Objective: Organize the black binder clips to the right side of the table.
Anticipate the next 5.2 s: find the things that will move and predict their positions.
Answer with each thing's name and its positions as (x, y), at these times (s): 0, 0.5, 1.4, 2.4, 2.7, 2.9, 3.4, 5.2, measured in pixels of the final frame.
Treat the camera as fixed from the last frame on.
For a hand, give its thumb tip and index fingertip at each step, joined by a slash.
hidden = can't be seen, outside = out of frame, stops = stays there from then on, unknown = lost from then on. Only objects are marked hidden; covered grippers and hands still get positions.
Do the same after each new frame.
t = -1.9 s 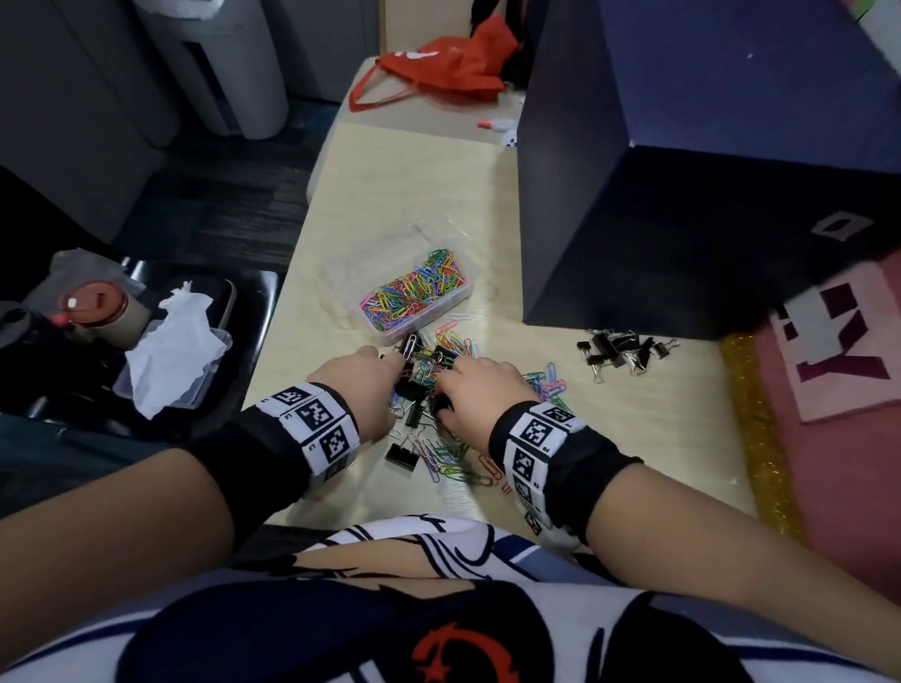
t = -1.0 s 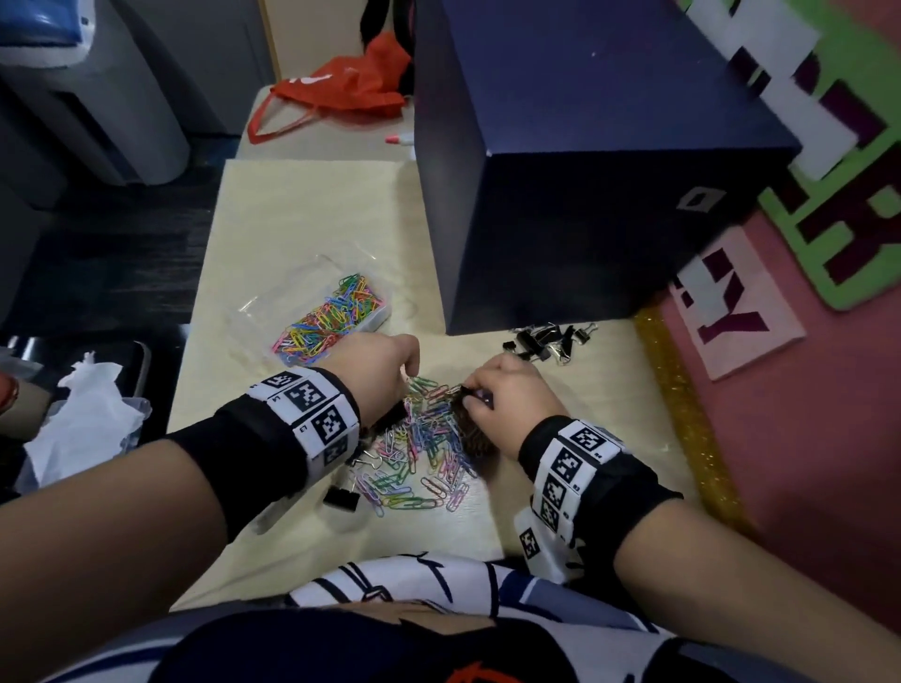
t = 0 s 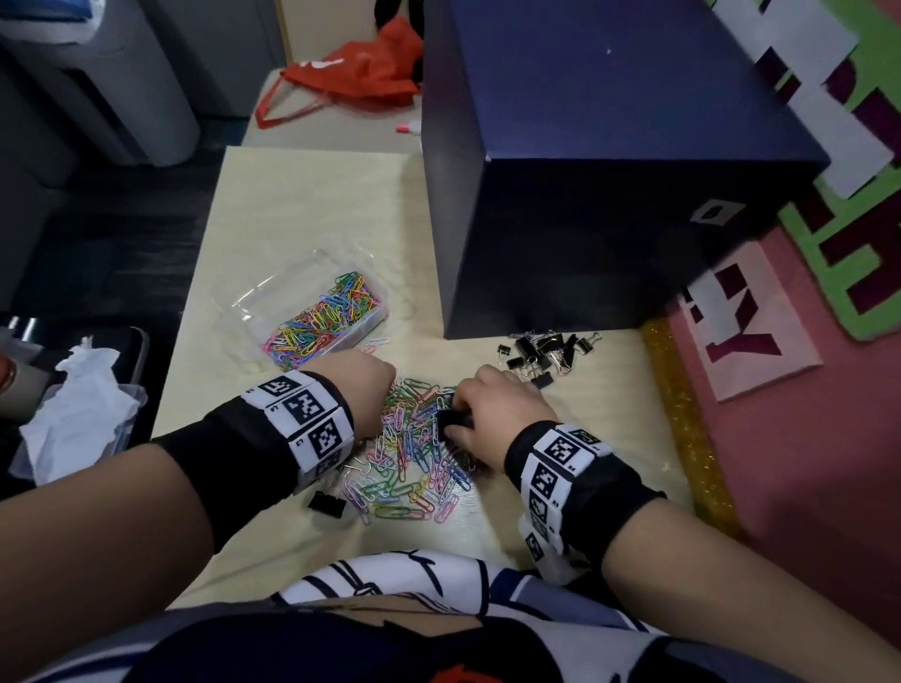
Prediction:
black binder clip: (452, 420) (461, 385) (546, 399) stops
black binder clip: hidden hidden hidden (326, 409) (324, 395) (326, 395) (325, 380) hidden
left hand: (372, 412)/(375, 397) (357, 448)/(371, 406) (322, 436)/(338, 415) (329, 414)/(323, 398) (327, 398)/(322, 385) (328, 398)/(319, 387) (325, 380)/(320, 368) (439, 453)/(461, 413)
right hand: (444, 423)/(455, 402) (448, 397)/(466, 370) (381, 437)/(360, 411) (386, 431)/(372, 422) (385, 440)/(370, 422) (384, 437)/(374, 416) (372, 449)/(357, 429) (540, 455)/(543, 456)

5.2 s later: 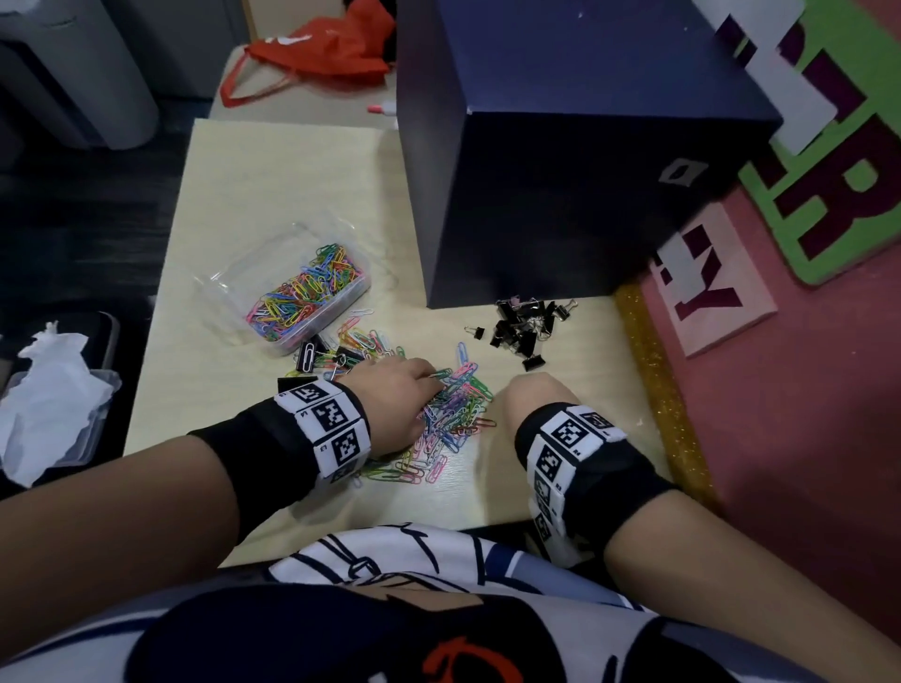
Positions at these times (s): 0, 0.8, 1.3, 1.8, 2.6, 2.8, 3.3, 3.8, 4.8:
black binder clip: (288, 428) (288, 428) (288, 428) (288, 428) (288, 428) (299, 406) (348, 388) (397, 371) (502, 315)
black binder clip: (311, 411) (311, 411) (318, 417) (366, 369) (437, 332) (451, 325) stops
black binder clip: hidden (306, 384) (308, 384) hidden hidden hidden (304, 363) (360, 360) (421, 316)
left hand: (427, 415)/(446, 377) (299, 401)/(294, 371) (291, 389)/(295, 371) (306, 397)/(311, 367) (295, 386)/(310, 363) (307, 398)/(302, 364) (298, 370)/(300, 354) (353, 365)/(354, 348) (430, 321)/(434, 308)
right hand: (524, 413)/(526, 416) (409, 383)/(388, 361) (341, 426)/(318, 411) (367, 383)/(358, 363) (408, 350)/(395, 335) (352, 394)/(330, 388) (356, 404)/(333, 386) (408, 373)/(390, 357) (515, 330)/(508, 320)

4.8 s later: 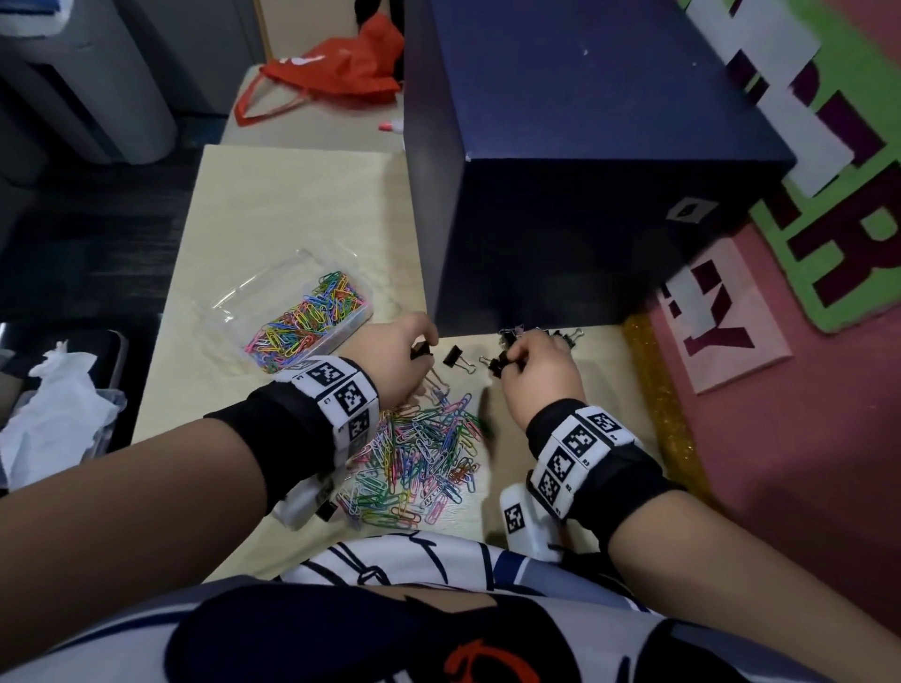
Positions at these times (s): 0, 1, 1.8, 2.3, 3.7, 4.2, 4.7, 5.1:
black binder clip: hidden (343, 385) (365, 398) (388, 378) hidden hidden hidden hidden
black binder clip: (299, 395) (299, 395) (299, 395) (321, 395) hidden (316, 405) (334, 402) (327, 407)
black binder clip: (421, 349) (443, 355) (443, 355) hidden hidden hidden hidden hidden
left hand: (430, 354)/(435, 341) (291, 419)/(299, 403) (286, 448)/(265, 434) (321, 413)/(318, 394) (309, 414)/(324, 383) (321, 410)/(323, 387) (344, 408)/(338, 383) (330, 413)/(331, 393)
right hand: (517, 363)/(510, 352) (374, 398)/(339, 374) (367, 399)/(371, 379) (402, 381)/(401, 370) (350, 389)/(319, 372) (353, 386)/(346, 374) (377, 391)/(352, 374) (375, 387)/(363, 375)

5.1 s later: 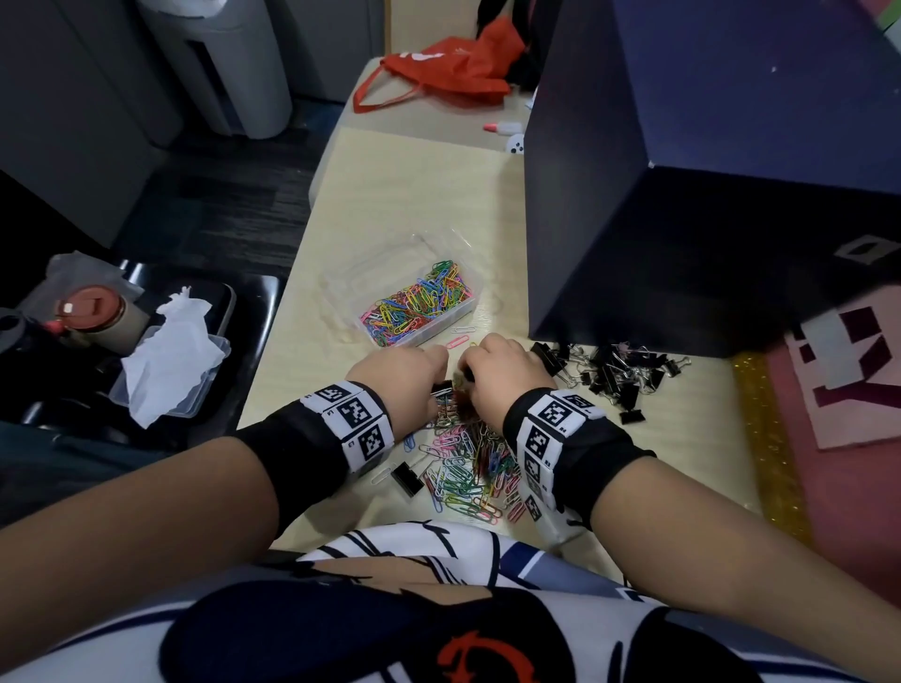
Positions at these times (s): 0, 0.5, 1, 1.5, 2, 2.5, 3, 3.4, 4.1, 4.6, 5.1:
black binder clip: (407, 479) (407, 479) (407, 479) (407, 479) (407, 479) (407, 479) (411, 484) (402, 469) (367, 433) (368, 414) (351, 379)
black binder clip: (442, 387) (445, 387) (456, 385) (514, 362) hidden hidden hidden hidden hidden hidden hidden
left hand: (430, 394)/(432, 375) (447, 391)/(437, 375) (465, 394)/(463, 366) (533, 371)/(520, 354) (507, 351)/(518, 335) (472, 393)/(498, 371) (401, 464)/(417, 464) (398, 470)/(413, 464) (360, 446)/(363, 426) (364, 432)/(375, 402) (351, 390)/(346, 380)
right hand: (473, 377)/(461, 364) (500, 387)/(488, 372) (496, 392)/(500, 374) (591, 386)/(592, 378) (592, 392)/(579, 376) (536, 392)/(507, 362) (491, 377)/(457, 336) (458, 382)/(425, 362) (440, 414)/(392, 403) (443, 427)/(403, 411) (414, 445)/(393, 426)

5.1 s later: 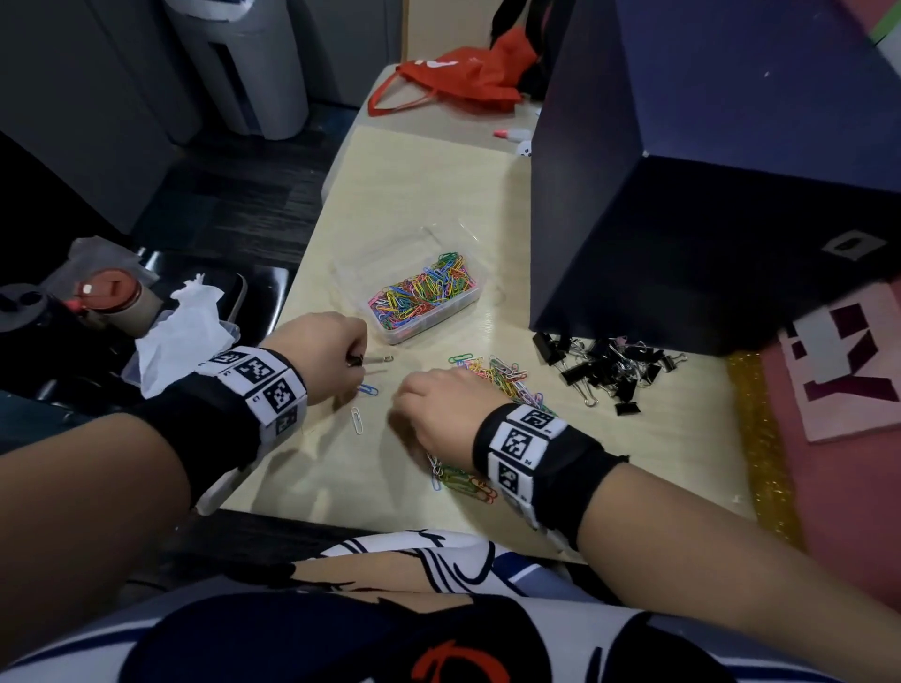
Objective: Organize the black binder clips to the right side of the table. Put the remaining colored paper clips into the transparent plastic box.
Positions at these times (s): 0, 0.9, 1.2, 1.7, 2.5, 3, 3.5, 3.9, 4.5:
transparent plastic box: (411, 283) (411, 283) (411, 283) (411, 280) (459, 303) (459, 294) stops
black binder clip: (356, 359) (393, 363) (439, 370) (549, 380) hidden hidden hidden hidden hidden
bunch of colored paper clips: (472, 444) (497, 404) (479, 435) (489, 434) (489, 434) (492, 422) (490, 396) (487, 326) (469, 312)
left hand: (356, 369)/(352, 359) (404, 372)/(394, 361) (448, 380)/(444, 366) (499, 349)/(506, 316) (468, 367)/(480, 323) (461, 442)/(485, 372) (462, 397)/(461, 375) (467, 346)/(464, 321) (444, 335)/(463, 315)
right hand: (414, 423)/(395, 406) (439, 487)/(424, 474) (490, 405)/(490, 376) (582, 371)/(573, 377) (520, 407)/(506, 361) (496, 470)/(526, 395) (526, 403)/(511, 381) (503, 348)/(502, 329) (505, 341)/(476, 321)

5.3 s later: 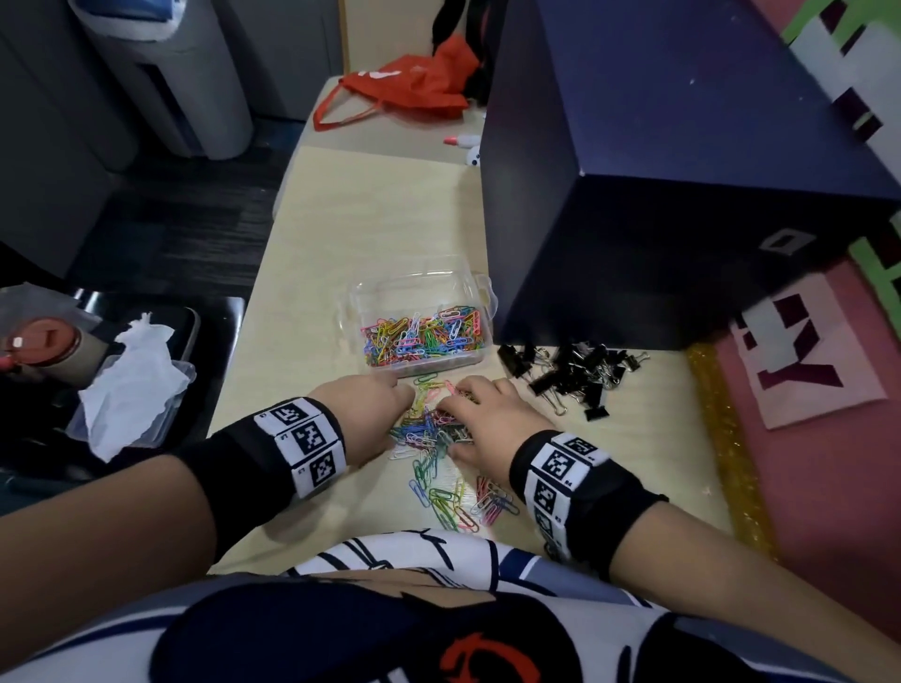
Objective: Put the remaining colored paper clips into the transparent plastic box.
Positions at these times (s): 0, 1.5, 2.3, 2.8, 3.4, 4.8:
bunch of colored paper clips: (428, 420) (426, 341) (427, 332) stops
bunch of colored paper clips: (453, 493) (453, 493) (450, 435) (464, 457) (462, 452) (442, 381)
left hand: (395, 433)/(398, 404) (421, 353)/(422, 326) (419, 419)/(432, 372) (430, 468)/(451, 409) (439, 517)/(432, 433) (418, 380)/(413, 367)
right hand: (449, 446)/(439, 399) (438, 340)/(432, 317) (511, 435)/(467, 399) (526, 454)/(497, 416) (475, 482)/(495, 424) (462, 386)/(456, 370)

